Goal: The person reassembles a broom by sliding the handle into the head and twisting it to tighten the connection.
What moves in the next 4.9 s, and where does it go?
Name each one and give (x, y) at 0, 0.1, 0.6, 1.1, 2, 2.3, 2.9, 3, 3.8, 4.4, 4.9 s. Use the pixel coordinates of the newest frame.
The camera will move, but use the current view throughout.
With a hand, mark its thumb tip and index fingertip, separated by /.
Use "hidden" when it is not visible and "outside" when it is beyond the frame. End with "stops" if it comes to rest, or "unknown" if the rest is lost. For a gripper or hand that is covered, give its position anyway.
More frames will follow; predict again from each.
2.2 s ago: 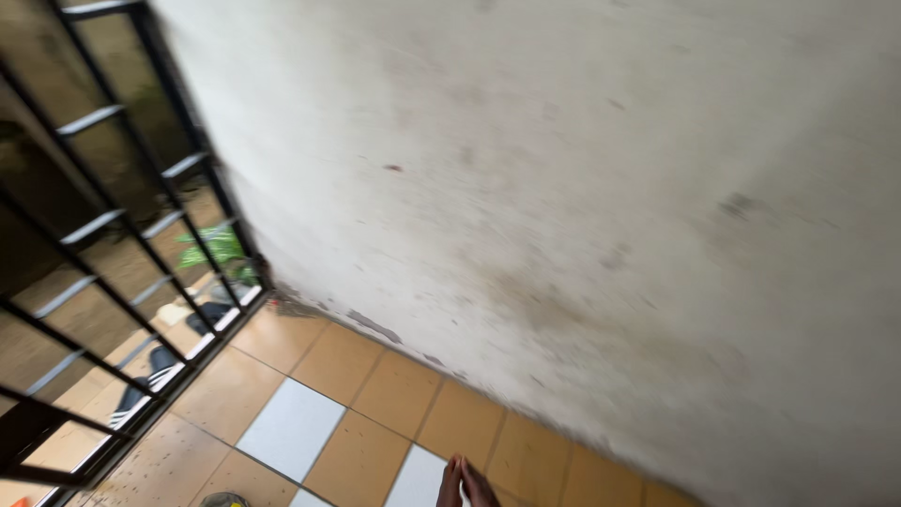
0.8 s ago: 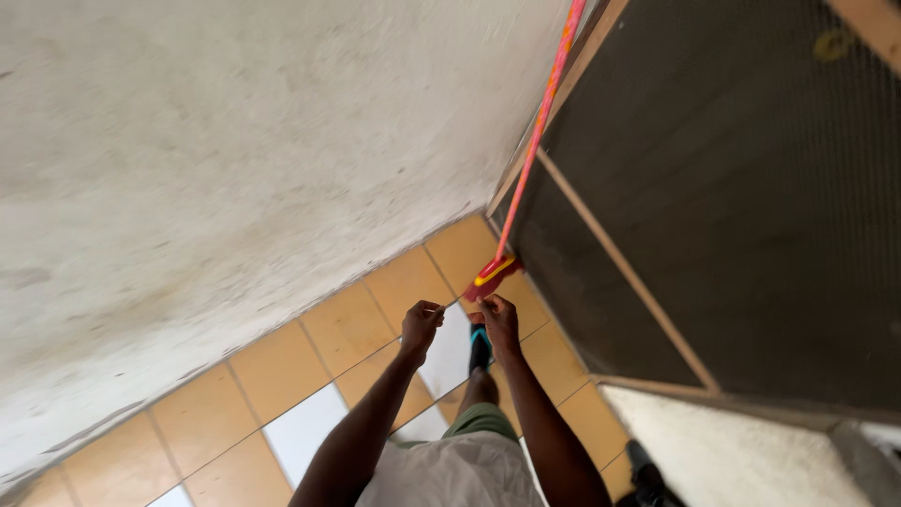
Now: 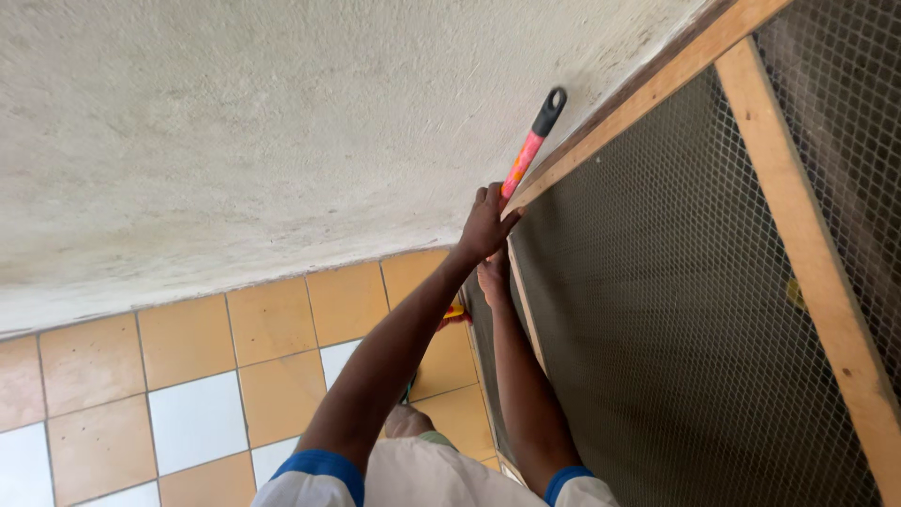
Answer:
red broom with pink-orange handle: (510, 189) (501, 208) (394, 355) (330, 413) (312, 373) (282, 399) (358, 320) (350, 326) (348, 322) (291, 360) (277, 371)
left hand: (522, 216)/(504, 184) (509, 225)/(495, 206) (378, 377)/(373, 365) (276, 487)/(266, 471) (268, 454)/(255, 442) (221, 470)/(208, 455) (323, 340)/(316, 331) (308, 347)/(301, 338) (301, 344)/(292, 333) (222, 395)/(209, 387) (204, 408)/(190, 406)
right hand: (472, 248)/(493, 225) (468, 255)/(485, 230) (388, 350)/(388, 340) (319, 400)/(328, 392) (312, 393)/(310, 377) (298, 395)/(298, 382) (376, 318)/(373, 308) (368, 322)/(366, 313) (369, 313)/(370, 306) (314, 343)/(315, 336) (291, 357)/(288, 353)

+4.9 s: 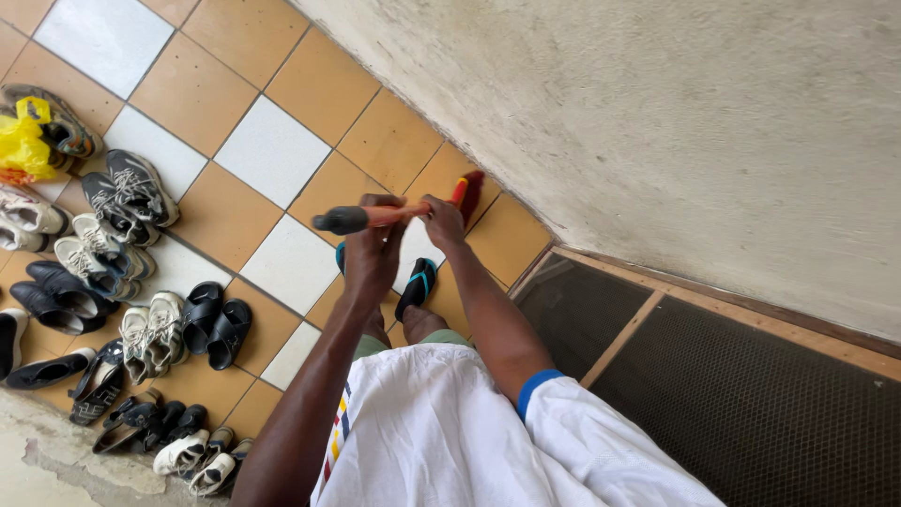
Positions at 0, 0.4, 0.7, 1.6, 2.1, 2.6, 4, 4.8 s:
red broom with pink-orange handle: (408, 211) (349, 212) (351, 222) (255, 222) (242, 213) (169, 215) (329, 129) (317, 117)
left hand: (408, 217)/(398, 204) (320, 223)/(313, 206) (331, 237)/(323, 217) (210, 245)/(200, 225) (169, 228)/(155, 207) (70, 238)/(45, 216) (292, 131)/(276, 110) (254, 108)/(245, 93)
right hand: (421, 210)/(422, 204) (378, 212)/(380, 204) (359, 221)/(361, 212) (287, 222)/(286, 214) (297, 210)/(297, 201) (234, 204)/(239, 197) (360, 151)/(364, 145) (367, 159)/(373, 149)

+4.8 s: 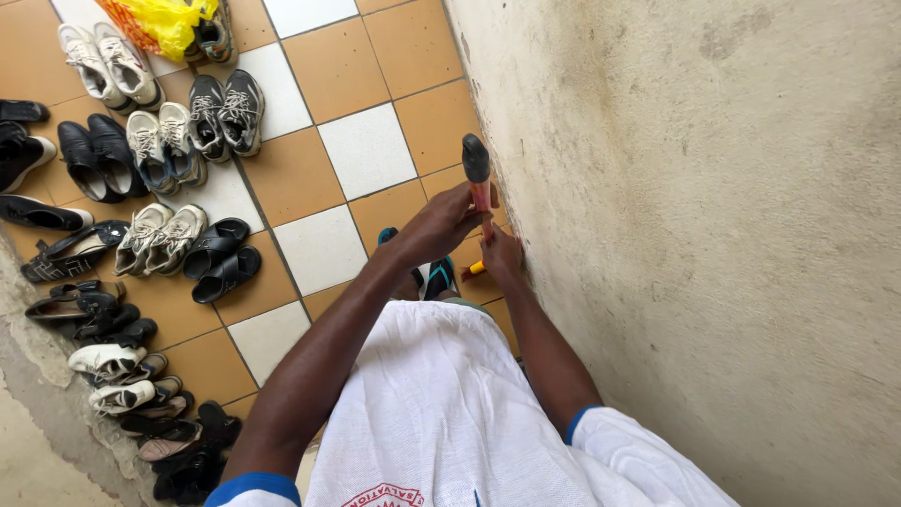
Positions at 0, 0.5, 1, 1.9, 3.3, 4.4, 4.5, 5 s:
red broom with pink-orange handle: (484, 208) (436, 192) (438, 179) (415, 184) (407, 202) (392, 328) (391, 339) (397, 340)
left hand: (487, 216)/(488, 202) (442, 202)/(444, 187) (437, 186)/(441, 173) (404, 193)/(402, 164) (426, 241)/(400, 227) (398, 343)/(383, 346) (399, 351)/(390, 355) (387, 325)/(383, 330)
right hand: (477, 239)/(485, 232) (438, 189)/(439, 176) (444, 188)/(448, 178) (404, 189)/(410, 177) (396, 232)/(391, 216) (391, 388)/(385, 379) (391, 395)/(385, 384) (397, 394)/(388, 385)

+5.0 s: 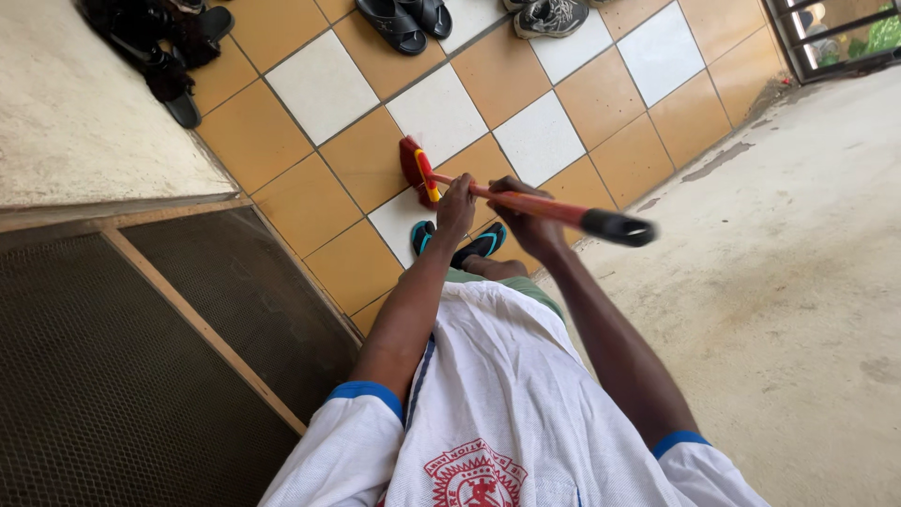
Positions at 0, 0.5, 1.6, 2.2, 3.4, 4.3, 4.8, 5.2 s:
red broom with pink-orange handle: (500, 197) (507, 197) (639, 94) (569, 87) (625, 66) (635, 90) (697, 77) (666, 96)
left hand: (476, 189)/(471, 185) (468, 196)/(460, 182) (600, 111)/(592, 102) (525, 93)/(523, 82) (579, 77)/(579, 69) (579, 103)/(576, 94) (644, 87)/(640, 78) (615, 109)/(610, 108)
right hand: (488, 206)/(492, 194) (502, 197)/(503, 187) (663, 81)/(663, 75) (578, 65)/(580, 55) (651, 33)/(657, 29) (668, 68)/(668, 59) (731, 61)/(733, 54) (697, 78)/(697, 73)

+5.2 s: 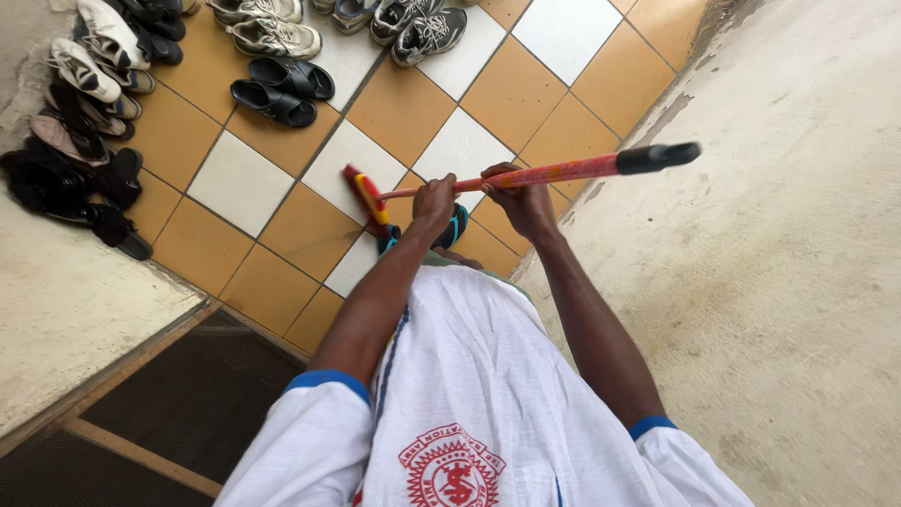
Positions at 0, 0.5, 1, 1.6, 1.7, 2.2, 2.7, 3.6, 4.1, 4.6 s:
red broom with pink-orange handle: (486, 182) (523, 149) (478, 158) (507, 165) (498, 166) (535, 144) (504, 144) (487, 67) (482, 128) (477, 101)
left hand: (457, 187)/(454, 187) (498, 152)/(491, 148) (452, 156)/(454, 148) (477, 169)/(474, 163) (475, 169)/(472, 164) (512, 146)/(506, 142) (480, 154)/(481, 154) (475, 72)/(525, 23) (458, 131)/(514, 83) (457, 88)/(483, 59)
right hand: (481, 187)/(483, 178) (524, 153)/(528, 144) (478, 161)/(483, 153) (513, 164)/(516, 155) (503, 166)/(507, 157) (544, 149)/(550, 140) (504, 141)/(508, 131) (461, 77)/(473, 63) (447, 131)/(481, 126) (433, 109)/(451, 117)

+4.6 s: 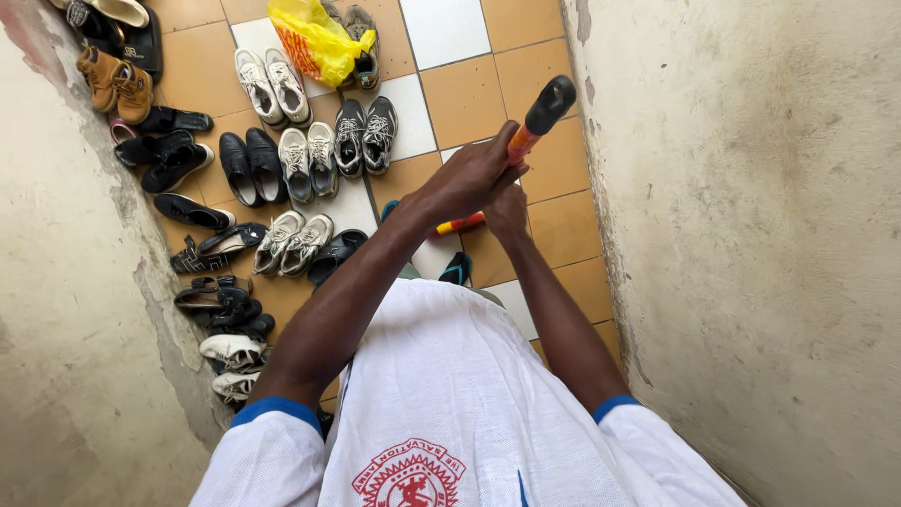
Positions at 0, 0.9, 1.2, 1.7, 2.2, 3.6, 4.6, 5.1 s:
red broom with pink-orange handle: (514, 155) (448, 110) (428, 71) (457, 100) (454, 77) (591, 97) (639, 115) (688, 27)
left hand: (526, 172)/(523, 140) (453, 95)/(449, 82) (424, 75)/(423, 50) (453, 94)/(450, 81) (448, 73)/(439, 56) (626, 85)/(614, 79) (689, 114)/(676, 105) (743, 13)/outside
right hand: (476, 185)/(487, 175) (436, 145)/(450, 153) (426, 91)/(430, 103) (449, 141)/(461, 143) (433, 105)/(449, 97) (565, 134)/(571, 144) (601, 150)/(605, 157) (606, 71)/(622, 62)

